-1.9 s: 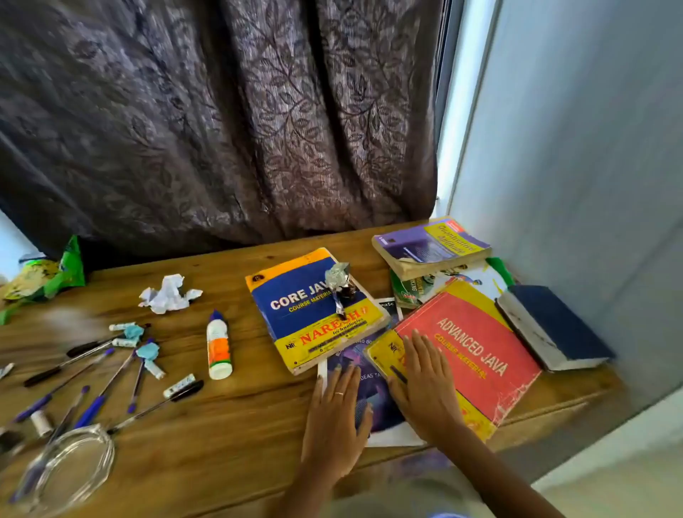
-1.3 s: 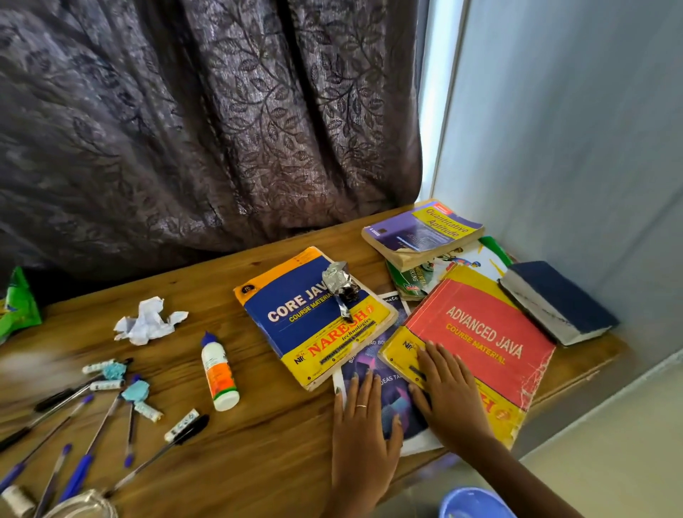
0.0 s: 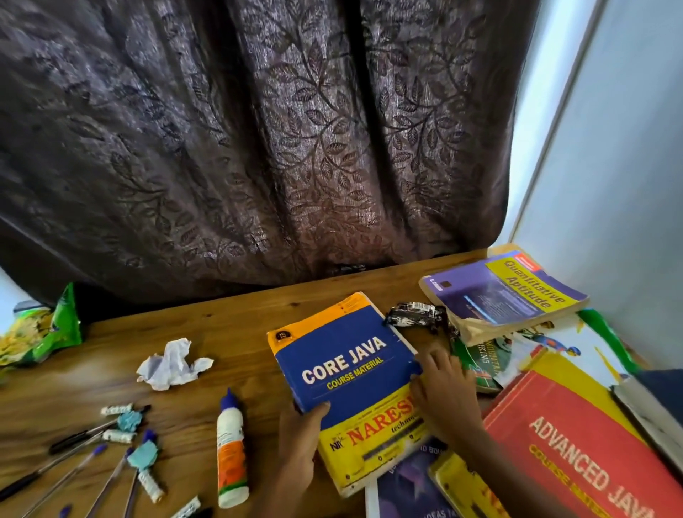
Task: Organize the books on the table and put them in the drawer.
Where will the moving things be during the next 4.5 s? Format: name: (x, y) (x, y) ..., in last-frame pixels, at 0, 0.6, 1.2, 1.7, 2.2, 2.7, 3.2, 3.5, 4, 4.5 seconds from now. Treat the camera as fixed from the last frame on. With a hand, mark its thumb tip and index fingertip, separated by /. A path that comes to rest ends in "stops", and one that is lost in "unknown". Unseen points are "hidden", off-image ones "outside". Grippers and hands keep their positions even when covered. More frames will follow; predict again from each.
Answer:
blue and yellow Core Java book: (350, 391) (333, 399) outside outside outside stops
red and yellow Advanced Java book: (566, 454) (566, 454) (566, 454) (566, 454) (566, 454) (565, 496) outside outside outside (552, 491)
thick dark blue book: (656, 411) (656, 411) (656, 411) (656, 411) outside (679, 418) (663, 397) (675, 397) outside outside
left hand: (329, 401)/(318, 394) (304, 399)/(299, 376) outside/(300, 496) outside/(289, 516) outside/(507, 489) (526, 456)/(483, 399) (535, 429)/(545, 435) (563, 446)/(538, 429) (591, 453)/(591, 465) (526, 430)/(537, 439)
right hand: (415, 373)/(419, 359) (382, 380)/(370, 396) (418, 469)/(409, 438) outside/(422, 472) (643, 488)/(669, 430) outside outside outside outside outside/(630, 451)

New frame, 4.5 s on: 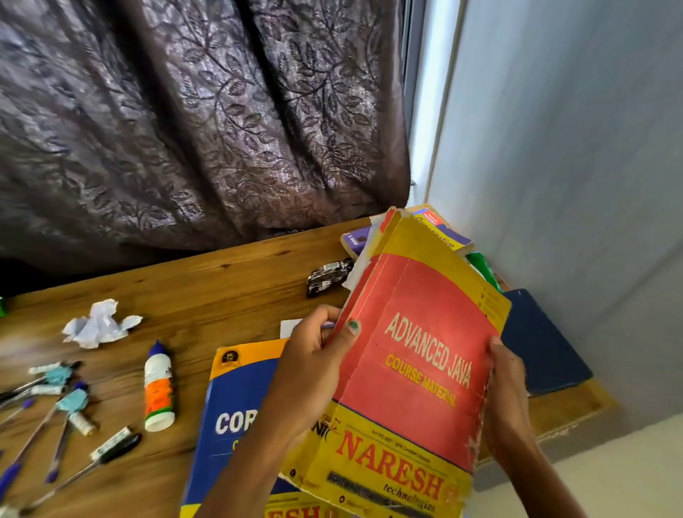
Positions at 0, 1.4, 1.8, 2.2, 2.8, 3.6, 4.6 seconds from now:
red and yellow Advanced Java book: (406, 376) (291, 452) (291, 427) (295, 417) (288, 417) stops
purple Quantitative Aptitude book: (427, 230) (427, 230) (427, 230) (427, 230) (403, 241) (407, 237) (300, 315)
left hand: (354, 316)/(363, 321) (228, 434)/(208, 424) (209, 420)/(214, 396) (227, 397)/(216, 386) (324, 332)/(316, 309) (323, 334)/(315, 310) (225, 320)/(257, 330)
right hand: (492, 334)/(465, 343) (299, 425)/(323, 399) (279, 387)/(326, 363) (303, 370)/(312, 357) (383, 269)/(384, 267) (383, 255)/(386, 261) (331, 343)/(325, 323)

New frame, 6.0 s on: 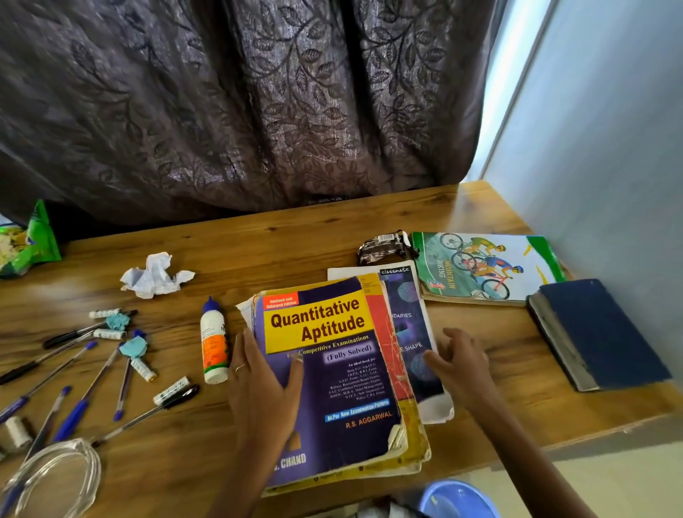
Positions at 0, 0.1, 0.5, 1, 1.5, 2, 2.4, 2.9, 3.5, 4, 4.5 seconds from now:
red and yellow Advanced Java book: (393, 374) (393, 374) (393, 374) (385, 338) (401, 367) (383, 356) (382, 357) (389, 358) (391, 360) (374, 312) (374, 312)
purple Quantitative Aptitude book: (329, 379) (329, 377) (329, 377) (328, 379) (334, 375) (314, 368) (313, 369) (323, 371) (328, 371) (319, 366) (319, 366)
purple and white Classmate notebook: (410, 342) (410, 342) (410, 342) (410, 342) (410, 342) (399, 342) (398, 336) (409, 326) (438, 296) (487, 346) (492, 353)
left hand: (298, 359)/(253, 330) (311, 358)/(272, 323) (318, 357)/(294, 327) (287, 344)/(279, 351) (299, 343)/(286, 345) (280, 363)/(270, 345) (279, 361)/(268, 347) (282, 352)/(276, 348) (288, 341)/(263, 347) (355, 319)/(312, 289) (453, 355)/(436, 307)
right hand: (423, 350)/(441, 329) (421, 352)/(441, 330) (419, 341)/(424, 334) (376, 342)/(380, 338) (386, 330)/(386, 327) (380, 276)/(395, 254) (376, 276)/(382, 266) (399, 306)/(397, 303) (440, 264)/(443, 266) (484, 314)/(477, 301) (489, 313)/(494, 296)

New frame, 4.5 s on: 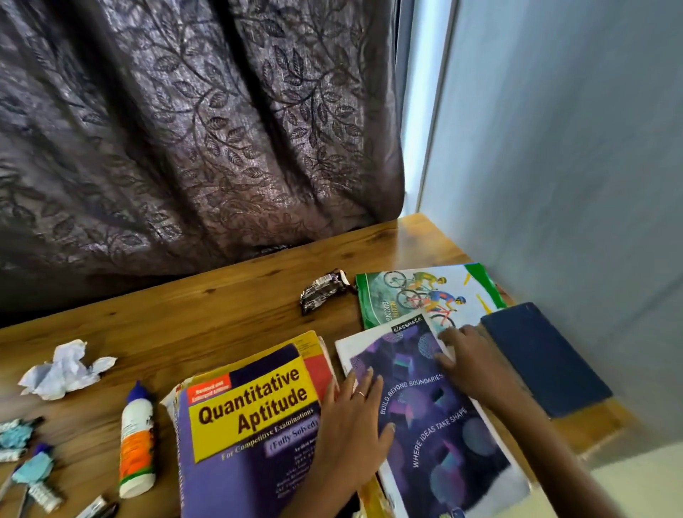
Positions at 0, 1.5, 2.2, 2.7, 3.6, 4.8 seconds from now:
purple and white Classmate notebook: (429, 419) (467, 509) stops
green Mountain Biking notebook: (429, 296) (453, 285) (387, 346) (412, 392) (399, 395) (399, 395)
thick dark blue book: (544, 358) (544, 358) (544, 358) (544, 358) (521, 361) (422, 377)
left hand: (403, 412)/(382, 359) (399, 429)/(378, 404) (349, 368)/(328, 330) (396, 402)/(379, 355) outside/(454, 418) outside/(445, 444)
right hand: (436, 354)/(439, 335) (399, 223)/(392, 218) (454, 413)/(414, 411) (451, 508)/(440, 497) (489, 376)/(537, 318) (402, 387)/(438, 337)

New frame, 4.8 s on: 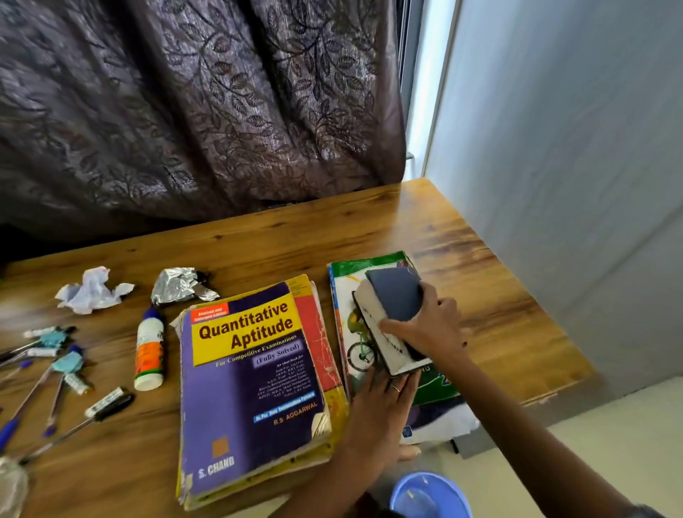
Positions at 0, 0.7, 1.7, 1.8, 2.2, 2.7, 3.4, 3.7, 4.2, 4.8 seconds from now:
green Mountain Biking notebook: (368, 326) (368, 326) (368, 326) (368, 326) (368, 326) (368, 326) (368, 326) (368, 326) (368, 326) (399, 326)
thick dark blue book: (397, 317) (401, 322) (401, 322) (401, 322) (401, 322) (401, 322) (401, 322) (401, 322) (401, 323) (487, 310)
wooden desk drawer: hidden (366, 491) (367, 473) (374, 488) outside outside outside outside stops
left hand: (427, 479)/(413, 378) outside (312, 514)/(264, 514) outside outside outside outside outside (378, 389)/(363, 352) (408, 376)/(340, 343)
right hand: (377, 323)/(418, 286) (411, 478)/(405, 488) (401, 491)/(384, 470) (405, 497)/(400, 482) outside outside outside (455, 508)/(443, 506) (378, 372)/(407, 312) (462, 347)/(496, 306)

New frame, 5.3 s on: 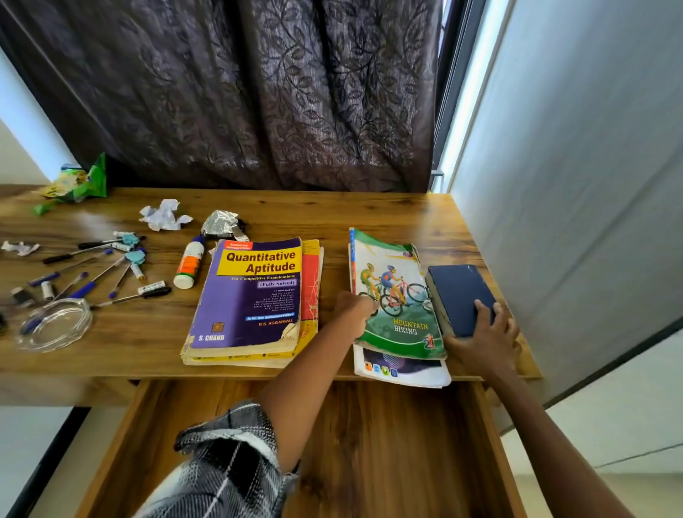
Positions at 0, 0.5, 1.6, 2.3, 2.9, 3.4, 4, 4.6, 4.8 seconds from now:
purple and white Classmate notebook: (402, 370) (374, 351) (385, 390) hidden hidden hidden hidden hidden hidden
green Mountain Biking notebook: (393, 296) (420, 238) (380, 455) (398, 490) (405, 490) (430, 486) (430, 501) stops
thick dark blue book: (465, 302) (470, 308) (470, 308) (470, 308) (470, 308) (470, 308) (461, 306) (453, 351) (442, 393)
left hand: (381, 308)/(364, 303) (385, 267)/(368, 248) (352, 449)/(335, 410) (359, 457)/(356, 452) (362, 493)/(347, 449) (394, 488)/(371, 440) (382, 449)/(374, 417) (399, 448)/(403, 434) (429, 416)/(430, 410)
right hand: (446, 334)/(480, 302) (431, 269)/(424, 266) (408, 448)/(413, 411) (429, 451)/(437, 443) (446, 489)/(450, 464) outside/(448, 466) (444, 328)/(491, 301) (429, 383)/(488, 344) (412, 434)/(483, 386)

